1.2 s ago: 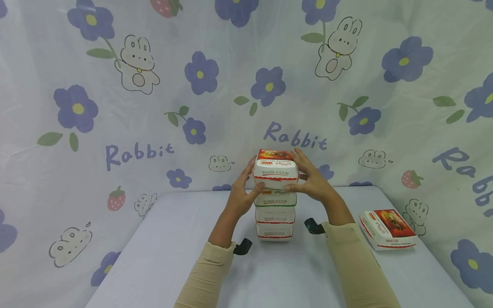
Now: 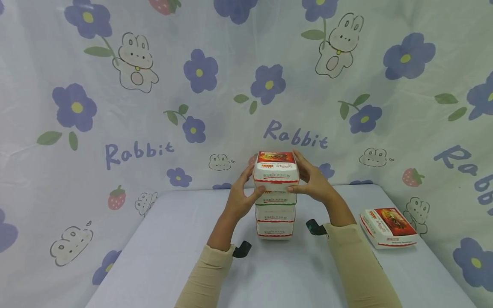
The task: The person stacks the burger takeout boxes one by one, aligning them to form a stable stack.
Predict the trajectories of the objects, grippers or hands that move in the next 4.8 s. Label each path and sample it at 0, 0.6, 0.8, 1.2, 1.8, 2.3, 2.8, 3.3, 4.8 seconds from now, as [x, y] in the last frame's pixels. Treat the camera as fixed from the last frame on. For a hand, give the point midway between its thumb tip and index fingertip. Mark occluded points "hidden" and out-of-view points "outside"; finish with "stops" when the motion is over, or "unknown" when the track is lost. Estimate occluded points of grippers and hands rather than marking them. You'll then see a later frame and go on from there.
right hand: [283, 170] [284, 171] [284, 171] [283, 172] [284, 173] [283, 171] [283, 171] [284, 172] [312, 189]

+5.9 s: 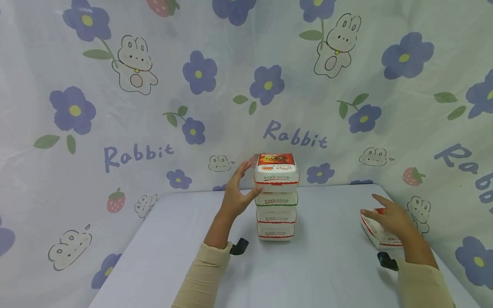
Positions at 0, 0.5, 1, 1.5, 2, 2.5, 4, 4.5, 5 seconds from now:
white burger box with red lid: [385, 228] [381, 228] [367, 228] [361, 221] [354, 221] [350, 222] [347, 198] [343, 183] [340, 169]
right hand: [362, 204] [361, 211] [353, 220] [353, 212] [352, 217] [348, 224] [351, 198] [349, 181] [346, 165]

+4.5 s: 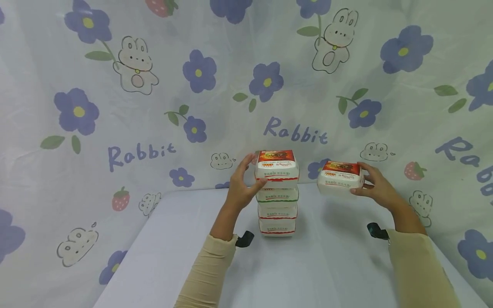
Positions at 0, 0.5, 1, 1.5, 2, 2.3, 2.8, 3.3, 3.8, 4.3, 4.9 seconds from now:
white burger box with red lid: [340, 178] [337, 164] [332, 149] [314, 141] [299, 137] [290, 140] [284, 142] [279, 143] stops
left hand: [251, 166] [252, 163] [256, 157] [254, 152] [255, 149] [256, 147] unknown
right hand: [349, 176] [346, 160] [341, 146] [321, 136] [307, 132] [298, 134] [291, 135] [287, 140] [284, 141] stops

